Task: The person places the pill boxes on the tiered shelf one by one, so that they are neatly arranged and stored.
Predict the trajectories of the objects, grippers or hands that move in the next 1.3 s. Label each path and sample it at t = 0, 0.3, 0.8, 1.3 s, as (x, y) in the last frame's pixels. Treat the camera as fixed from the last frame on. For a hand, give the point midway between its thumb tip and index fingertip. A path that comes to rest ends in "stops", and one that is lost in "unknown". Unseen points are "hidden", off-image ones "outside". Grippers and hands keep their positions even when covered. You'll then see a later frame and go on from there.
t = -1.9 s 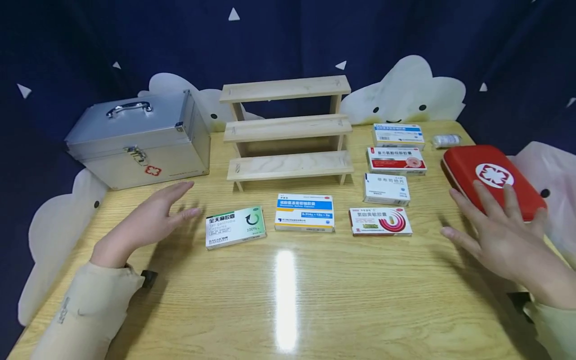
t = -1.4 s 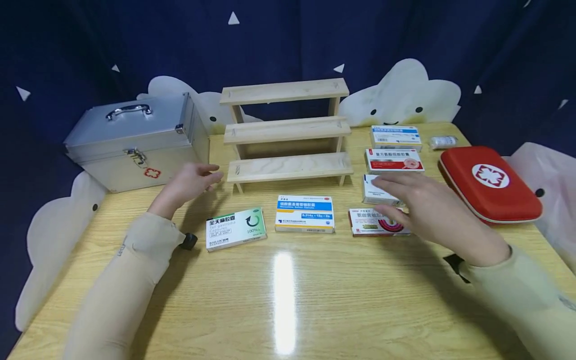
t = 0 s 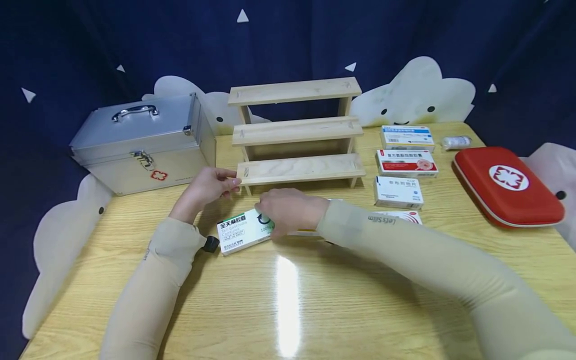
white and green pill box: (246, 230) (248, 222) (269, 193) (292, 130)
right hand: (272, 226) (272, 217) (291, 189) (315, 127)

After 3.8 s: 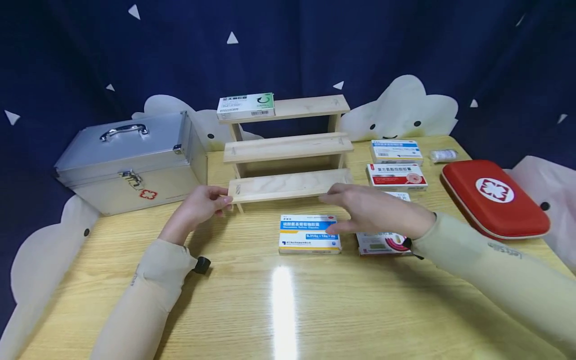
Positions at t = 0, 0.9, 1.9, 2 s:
blue, white and orange pill box: (309, 233) (310, 233) (330, 143) (334, 119)
right hand: (325, 216) (332, 234) (356, 145) (359, 122)

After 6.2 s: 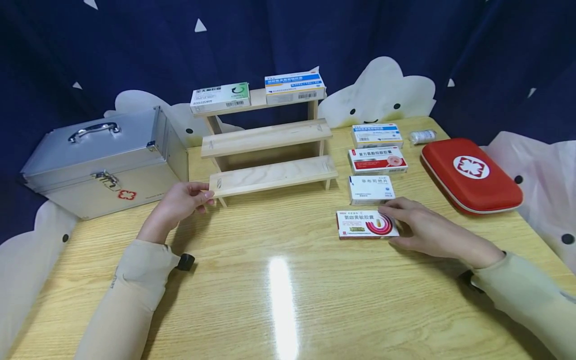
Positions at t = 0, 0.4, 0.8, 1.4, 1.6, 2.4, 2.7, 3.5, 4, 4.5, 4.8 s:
white pill box with magenta arcs: (367, 224) (369, 223) (371, 225) (379, 229) (377, 224) (337, 179) (306, 157) (236, 136) (225, 143) stops
right hand: (386, 225) (388, 227) (390, 228) (398, 232) (398, 228) (360, 180) (329, 158) (256, 135) (245, 145) stops

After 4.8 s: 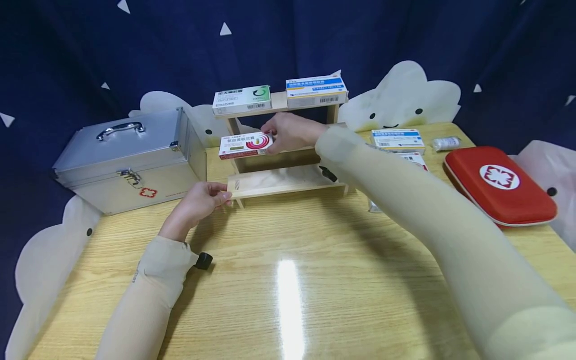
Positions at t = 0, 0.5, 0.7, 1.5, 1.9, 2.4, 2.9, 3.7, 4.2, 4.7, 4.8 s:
small white pill box: (373, 206) (373, 206) (373, 206) (373, 206) (373, 206) (373, 206) (396, 197) (397, 203) (399, 192) (381, 156) (377, 152)
right hand: (266, 147) (266, 144) (268, 139) (402, 150) (418, 182) (417, 195) (408, 196) (412, 202) (417, 192) (400, 156) (394, 151)

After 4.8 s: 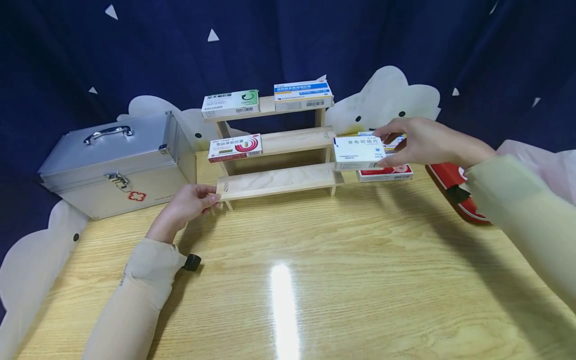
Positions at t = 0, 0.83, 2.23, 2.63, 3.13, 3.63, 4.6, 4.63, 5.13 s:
small white pill box: (360, 152) (311, 131) (308, 135) stops
right hand: (377, 152) (327, 131) (342, 129) (377, 128) (398, 142) (401, 159) (397, 166) stops

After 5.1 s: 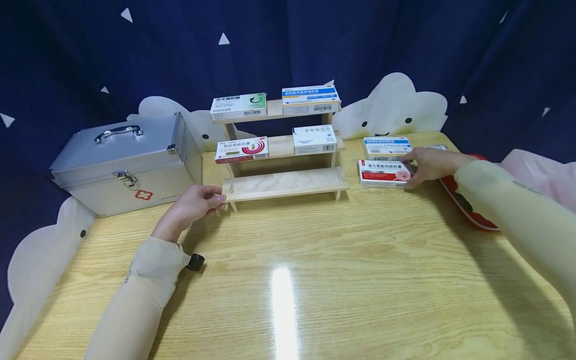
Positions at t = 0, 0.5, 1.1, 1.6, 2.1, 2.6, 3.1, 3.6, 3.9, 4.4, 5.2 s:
red and white pill box: (386, 173) (389, 168) (391, 182) (346, 197) (303, 197) (275, 195) (259, 188) (254, 186) stops
right hand: (401, 173) (410, 166) (414, 183) (370, 197) (327, 195) (297, 192) (281, 185) (277, 182) (277, 181) (276, 181) (373, 153)

